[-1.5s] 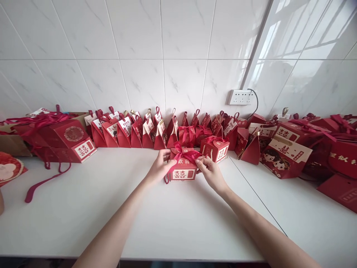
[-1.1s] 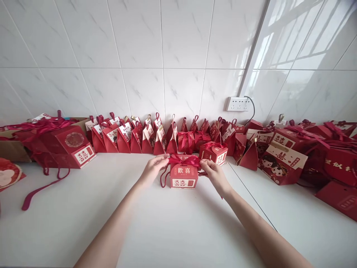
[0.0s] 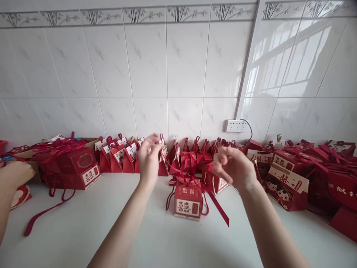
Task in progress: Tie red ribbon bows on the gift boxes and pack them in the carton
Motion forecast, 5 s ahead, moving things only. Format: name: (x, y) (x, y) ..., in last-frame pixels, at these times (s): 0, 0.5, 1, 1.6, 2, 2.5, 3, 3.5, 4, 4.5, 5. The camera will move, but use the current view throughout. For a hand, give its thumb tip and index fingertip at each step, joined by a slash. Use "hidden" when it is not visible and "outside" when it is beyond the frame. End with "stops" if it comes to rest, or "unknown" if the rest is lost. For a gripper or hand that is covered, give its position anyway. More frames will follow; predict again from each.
red gift box with cord handles: (188, 199) (187, 199) (187, 200) (192, 198) (192, 199) (193, 199) (193, 199) (190, 201) (194, 202) (194, 208) (193, 205)
red satin ribbon: (189, 181) (195, 188) (188, 188) (190, 182) (191, 183) (191, 183) (191, 181) (191, 180) (193, 177) (189, 179) (191, 170)
left hand: (162, 145)/(162, 141) (189, 198)/(177, 195) (184, 188)/(179, 189) (189, 182)/(188, 187) (190, 182)/(188, 186) (190, 179)/(187, 185) (187, 181)/(185, 186) (186, 176)/(186, 178) (194, 176)/(193, 173) (187, 167)/(185, 168) (180, 153)/(181, 152)
right hand: (217, 146)/(214, 162) (194, 182)/(188, 188) (190, 185)/(192, 188) (194, 182)/(193, 186) (194, 183)/(195, 184) (197, 184)/(196, 184) (198, 185)/(199, 185) (198, 186)/(198, 185) (202, 187)/(204, 183) (200, 193)/(202, 190) (198, 162)/(202, 168)

